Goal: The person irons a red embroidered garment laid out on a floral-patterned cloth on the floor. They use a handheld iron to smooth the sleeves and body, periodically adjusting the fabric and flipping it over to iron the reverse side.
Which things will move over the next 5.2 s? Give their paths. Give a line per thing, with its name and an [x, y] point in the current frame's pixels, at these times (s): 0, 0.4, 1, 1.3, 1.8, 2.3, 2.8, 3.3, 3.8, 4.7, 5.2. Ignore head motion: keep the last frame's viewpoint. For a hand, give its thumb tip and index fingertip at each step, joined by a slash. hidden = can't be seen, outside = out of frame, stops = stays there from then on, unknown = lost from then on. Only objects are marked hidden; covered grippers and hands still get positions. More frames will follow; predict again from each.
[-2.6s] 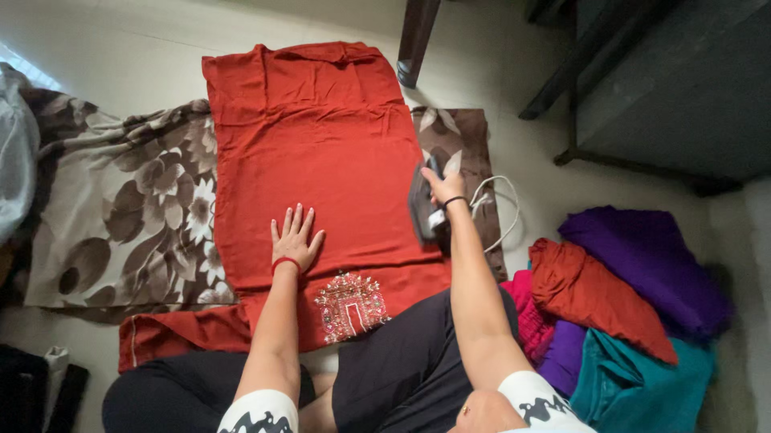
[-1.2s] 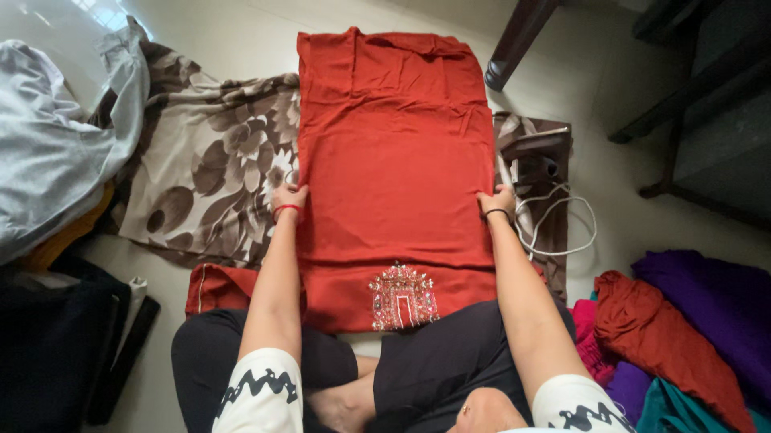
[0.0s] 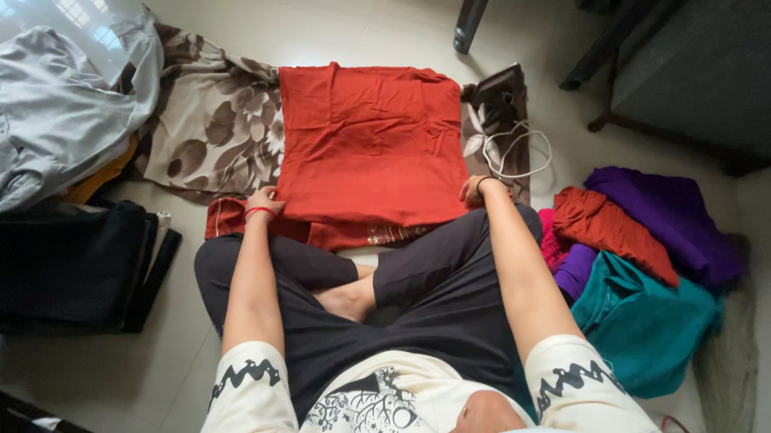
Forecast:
red embroidered garment: [373, 168] [366, 175] [370, 204] [365, 202] [368, 230] [363, 225] [364, 222] [363, 187] [363, 181] [365, 180] [363, 189]
left hand: [287, 202]/[275, 185] [290, 155]/[279, 146] [299, 109]/[274, 111] [303, 122]/[305, 121] [317, 132]/[320, 129] [320, 162]/[318, 146] [310, 162]/[310, 161] [283, 151]/[259, 131] [290, 197]/[288, 198] [280, 172]/[275, 170] [268, 96]/[263, 98]
right hand: [468, 209]/[461, 201] [436, 142]/[447, 134] [430, 117]/[445, 116] [413, 139]/[409, 136] [397, 152]/[393, 155] [402, 167]/[395, 162] [402, 168]/[395, 158] [435, 148]/[446, 126] [438, 191]/[456, 192] [439, 157]/[447, 153] [441, 108]/[448, 100]

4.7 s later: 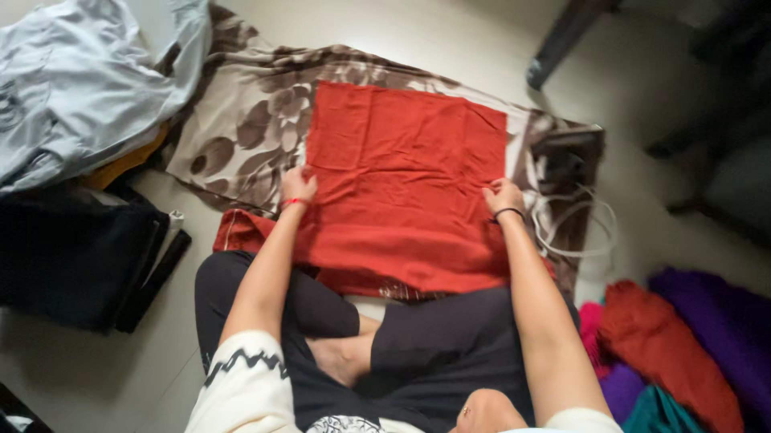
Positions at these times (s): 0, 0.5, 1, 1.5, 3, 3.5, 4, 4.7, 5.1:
red embroidered garment: [400, 198] [395, 202] [394, 200] [385, 197] [384, 184] [387, 177] stops
left hand: [314, 174]/[309, 171] [315, 89]/[310, 90] [319, 82]/[312, 81] [285, 75]/[287, 68] [291, 67]/[284, 56] [382, 88]/[380, 80] [380, 81]/[376, 75] [388, 110]/[384, 85] [436, 215]/[445, 190]
right hand: [484, 188]/[493, 184] [497, 133]/[507, 126] [498, 112]/[505, 110] [492, 102]/[501, 101] [496, 101]/[503, 92] [432, 87]/[433, 83] [434, 78]/[438, 77] [463, 107]/[481, 89] [510, 142]/[510, 144]

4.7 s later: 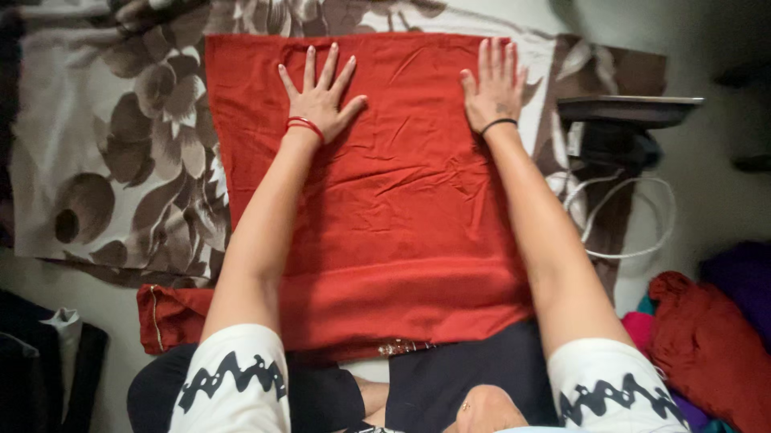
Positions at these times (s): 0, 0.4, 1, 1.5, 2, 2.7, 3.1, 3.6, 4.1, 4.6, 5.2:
black iron with white cord: [620, 127] [620, 127] [596, 117] [555, 157] [467, 202] [481, 130] [477, 175] [482, 185] [467, 195] [454, 138] [456, 159]
left hand: [362, 102]/[349, 59] [443, 239]/[451, 204] [487, 284]/[500, 254] [481, 281]/[492, 259] [399, 213]/[395, 207] [383, 234]/[360, 193] [355, 230]/[334, 192] [339, 234]/[312, 203] [320, 207]/[300, 176] [339, 233]/[314, 174] [332, 205]/[302, 166]
right hand: [464, 74]/[488, 41] [530, 127]/[530, 126] [574, 118]/[602, 117] [556, 109]/[555, 114] [456, 145]/[463, 154] [484, 79]/[489, 90] [479, 125]/[486, 134] [468, 178]/[515, 138] [469, 168]/[494, 152] [457, 95]/[481, 103] [456, 163]/[493, 111]

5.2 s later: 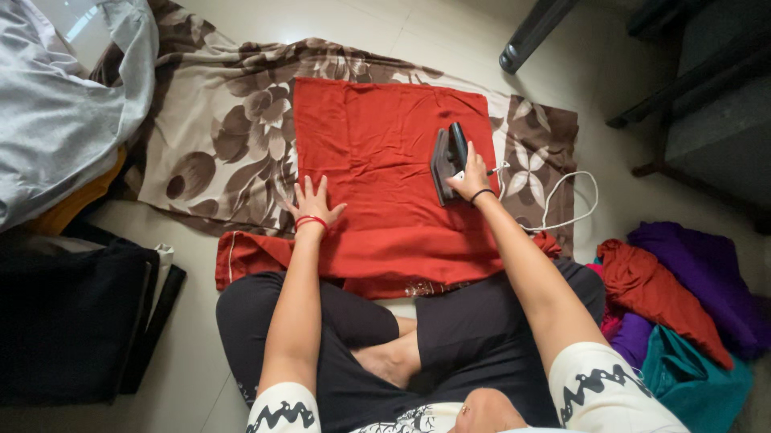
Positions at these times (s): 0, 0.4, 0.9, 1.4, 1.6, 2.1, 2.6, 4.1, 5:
black iron with white cord: [451, 165] [450, 173] [457, 191] [443, 209] [423, 208] [394, 180] [466, 167] [449, 181] [375, 203]
left hand: [346, 209]/[323, 176] [340, 209]/[320, 176] [349, 228]/[333, 183] [337, 215]/[327, 184] [333, 216]/[325, 184] [327, 217]/[321, 186] [315, 190]/[305, 170] [289, 170]/[282, 165] [250, 172]/[252, 166]
right hand: [447, 180]/[474, 139] [442, 158]/[478, 141] [450, 166]/[467, 176] [432, 204]/[445, 199] [410, 205]/[424, 197] [379, 160]/[398, 164] [463, 133]/[479, 147] [437, 160]/[454, 165] [362, 210]/[379, 200]

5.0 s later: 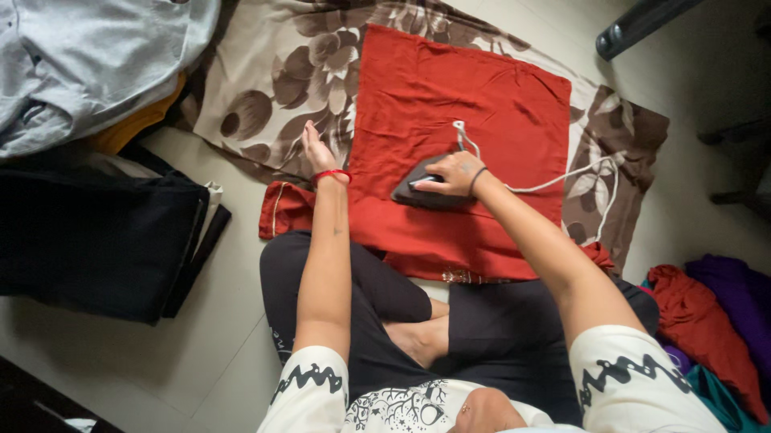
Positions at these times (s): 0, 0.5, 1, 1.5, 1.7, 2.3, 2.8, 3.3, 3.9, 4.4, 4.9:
black iron with white cord: [434, 184] [384, 170] [392, 181] [373, 134] [372, 132] [404, 173] [368, 126] [393, 172] [437, 157] [518, 148] [505, 152]
left hand: [306, 124]/[307, 116] [299, 126]/[302, 118] [299, 127]/[303, 120] [297, 130]/[301, 124] [295, 130]/[301, 124] [298, 130]/[305, 123] [294, 134]/[301, 126] [294, 134]/[301, 124] [375, 139]/[368, 127] [387, 178]/[375, 137] [385, 155]/[379, 129]
right hand: [420, 189]/[437, 180] [361, 166]/[376, 158] [375, 179]/[394, 172] [355, 120]/[378, 123] [355, 115]/[376, 120] [390, 161]/[408, 160] [349, 105]/[373, 111] [372, 156]/[390, 158] [428, 133]/[445, 142] [529, 106]/[539, 122] [521, 108]/[527, 128]

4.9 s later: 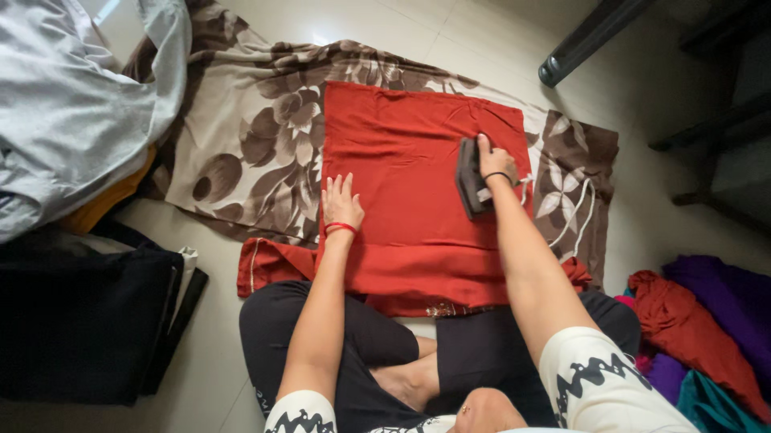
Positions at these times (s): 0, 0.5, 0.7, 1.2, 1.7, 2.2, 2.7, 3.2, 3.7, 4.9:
black iron with white cord: [475, 178] [396, 173] [375, 182] [358, 137] [356, 160] [350, 180] [334, 114] [339, 160] [338, 157] [423, 122]
left hand: [358, 196]/[348, 173] [345, 187]/[335, 166] [324, 176]/[301, 159] [292, 175]/[295, 166] [271, 176]/[284, 165] [274, 177]/[279, 170] [280, 180]/[285, 174] [281, 183]/[285, 177] [287, 183]/[294, 176] [375, 227]/[357, 186]
right hand: [481, 136]/[491, 153] [398, 126]/[396, 151] [378, 141]/[376, 158] [360, 87]/[358, 111] [354, 109]/[355, 132] [345, 137]/[347, 157] [333, 67]/[332, 89] [334, 119]/[334, 139] [327, 120]/[339, 137] [416, 93]/[431, 87]

